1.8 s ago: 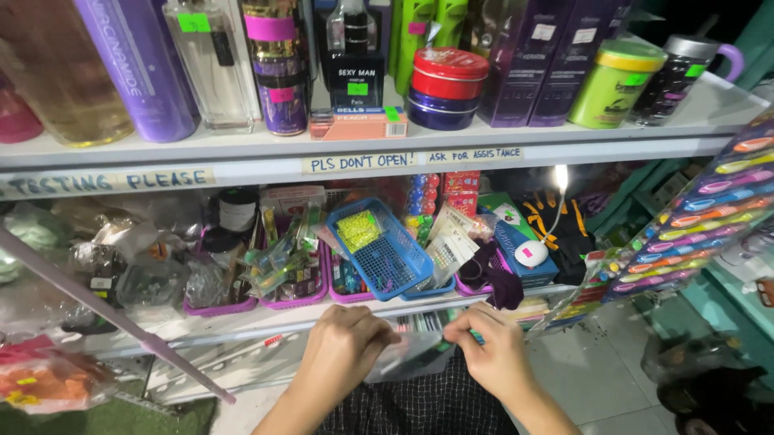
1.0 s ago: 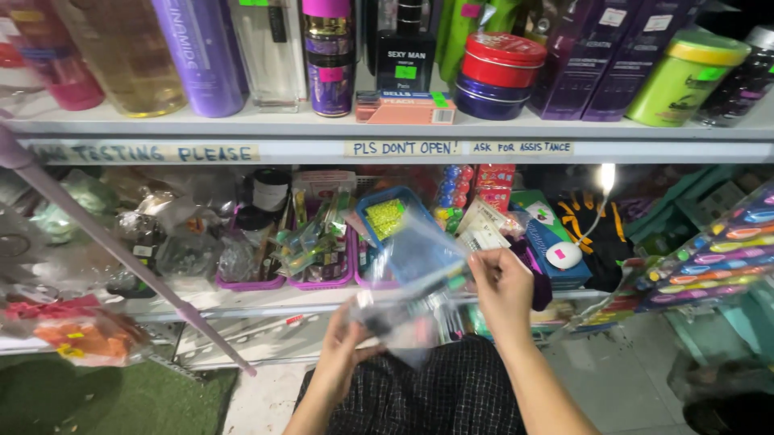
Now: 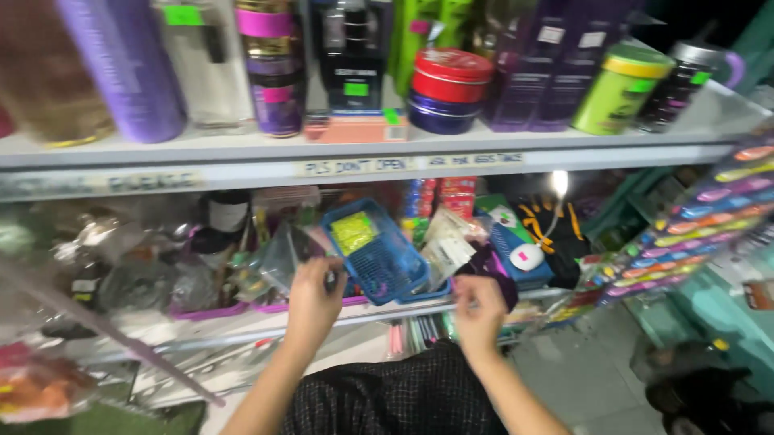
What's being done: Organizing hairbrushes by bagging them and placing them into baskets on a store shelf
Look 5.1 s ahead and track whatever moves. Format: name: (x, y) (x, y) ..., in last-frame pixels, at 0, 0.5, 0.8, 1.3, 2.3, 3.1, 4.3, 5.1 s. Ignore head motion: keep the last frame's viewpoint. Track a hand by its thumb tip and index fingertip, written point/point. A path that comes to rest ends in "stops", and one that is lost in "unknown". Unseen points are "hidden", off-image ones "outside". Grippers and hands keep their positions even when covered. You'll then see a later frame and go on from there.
dark purple cloth: (491, 271) (480, 269) (500, 271) (540, 248) (450, 332) (367, 351) (516, 309) (510, 329)
packet of yellow beads: (353, 231) (361, 222) (362, 227) (362, 208) (413, 308) hidden (485, 287) (488, 277)
left hand: (340, 279)/(340, 267) (361, 242)/(349, 216) (367, 245)/(355, 210) (356, 204)/(354, 206) (394, 285)/(422, 258) (339, 314)/(373, 285) (427, 268)/(419, 252) (360, 235)/(357, 223)
right hand: (459, 301)/(455, 291) (486, 276)/(491, 278) (540, 244)/(536, 247) (589, 252)/(586, 248) (442, 312)/(413, 279) (359, 350)/(355, 313) (497, 288)/(499, 283) (547, 301)/(541, 302)

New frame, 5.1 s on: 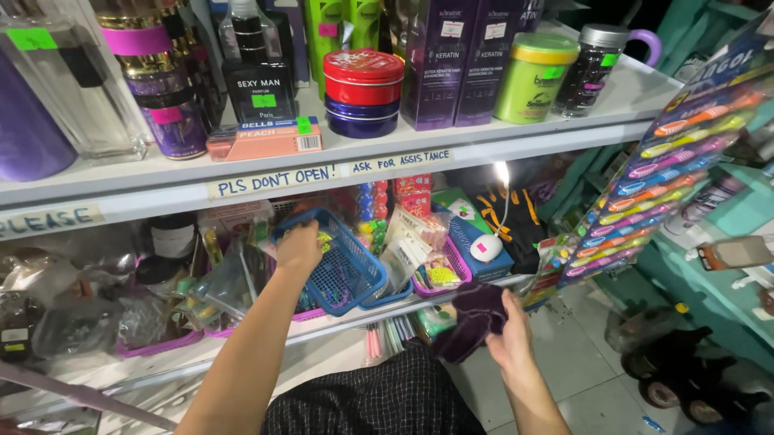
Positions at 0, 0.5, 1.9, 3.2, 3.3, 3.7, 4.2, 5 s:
dark purple cloth: (472, 319) (459, 319) (409, 337) (481, 352) (486, 319) (470, 324) (472, 327) (395, 318)
packet of yellow beads: (321, 242) (329, 242) (390, 304) (432, 326) (441, 294) (446, 264) stops
packet of yellow beads: hidden hidden (306, 246) (306, 246) (306, 246) (319, 240) (319, 230) (377, 318)
left hand: (319, 244)/(314, 233) (309, 232)/(321, 221) (375, 307)/(365, 271) (391, 298)/(385, 256) (348, 256)/(357, 247) (324, 244)/(318, 238) (311, 230)/(310, 232) (384, 320)/(395, 318)
right hand: (506, 286)/(501, 288) (471, 294)/(467, 273) (395, 331)/(411, 301) (449, 320)/(454, 317) (455, 293)/(459, 292) (459, 289)/(461, 279) (486, 301)/(478, 287) (389, 310)/(389, 297)

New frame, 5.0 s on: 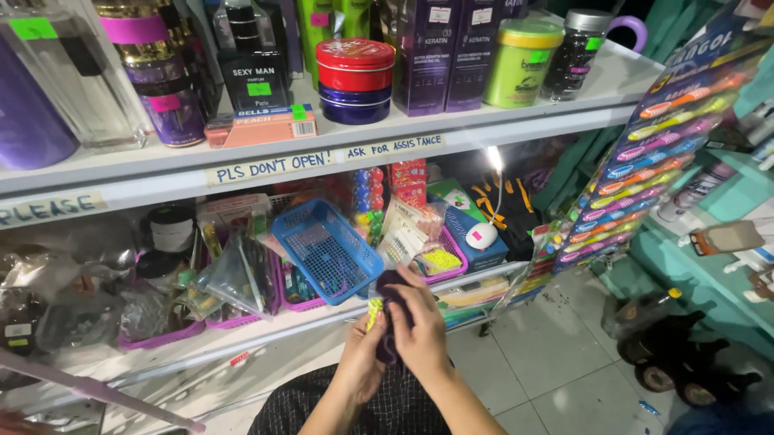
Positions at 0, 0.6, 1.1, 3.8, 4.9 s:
dark purple cloth: (392, 312) (409, 359) (420, 364) hidden (449, 290)
blue mesh basket: (327, 250) (327, 250) (327, 250) (628, 419) (437, 303)
packet of yellow beads: (375, 312) (388, 337) (377, 330) (425, 264) (425, 264)
left hand: (382, 314)/(393, 312) (381, 320)/(374, 292) (367, 318)/(367, 317) (595, 416)/(602, 392) (385, 287)/(379, 278)
right hand: (387, 304)/(386, 290) (407, 332)/(391, 301) (414, 353)/(419, 322) unknown

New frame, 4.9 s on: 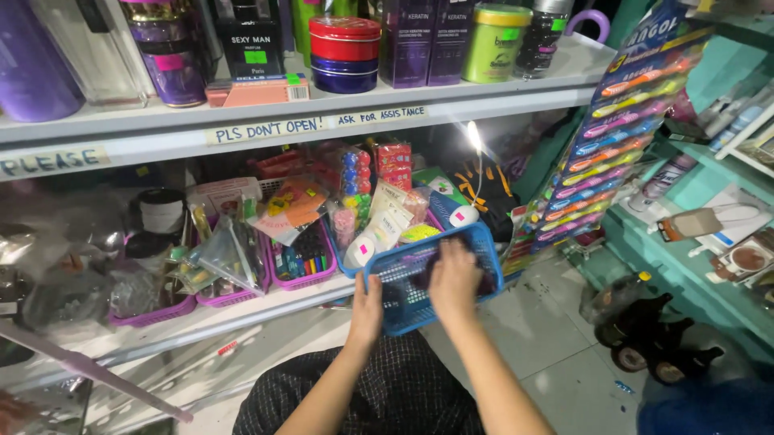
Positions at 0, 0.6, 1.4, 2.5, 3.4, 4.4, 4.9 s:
dark purple cloth: (438, 273) (412, 271) (432, 305) (410, 329) (430, 327) (374, 364) (440, 390)
blue mesh basket: (427, 278) (421, 270) (428, 277) (401, 262) (383, 322) (360, 279) (372, 332)
left hand: (377, 266)/(371, 262) (359, 265)/(352, 256) (378, 260)/(368, 238) (384, 292)/(382, 294) (327, 305)/(341, 290) (355, 334)/(355, 310) (318, 303)/(330, 286)
right hand: (432, 265)/(436, 244) (427, 267)/(417, 245) (418, 316)/(417, 301) (412, 325)/(404, 317) (437, 326)/(424, 316) (387, 370)/(384, 340) (436, 384)/(428, 366)

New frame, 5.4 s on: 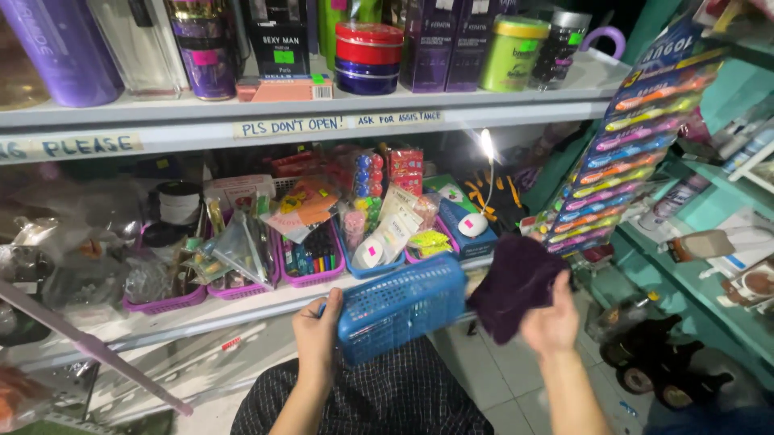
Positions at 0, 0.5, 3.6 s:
dark purple cloth: (514, 285) (422, 283) (345, 426)
blue mesh basket: (400, 307) (378, 324) (312, 336)
left hand: (341, 293)/(343, 318) (332, 330)/(352, 358) (349, 392)/(310, 402)
right hand: (551, 270)/(512, 250) (398, 298)/(404, 255) (385, 358)/(349, 372)

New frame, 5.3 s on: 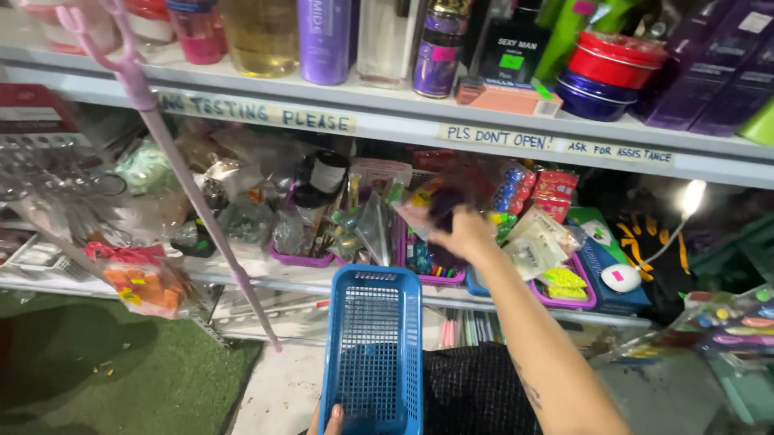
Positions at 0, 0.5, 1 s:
right hand: (433, 228)/(458, 225) (533, 308)/(534, 305) (573, 280)/(575, 281)

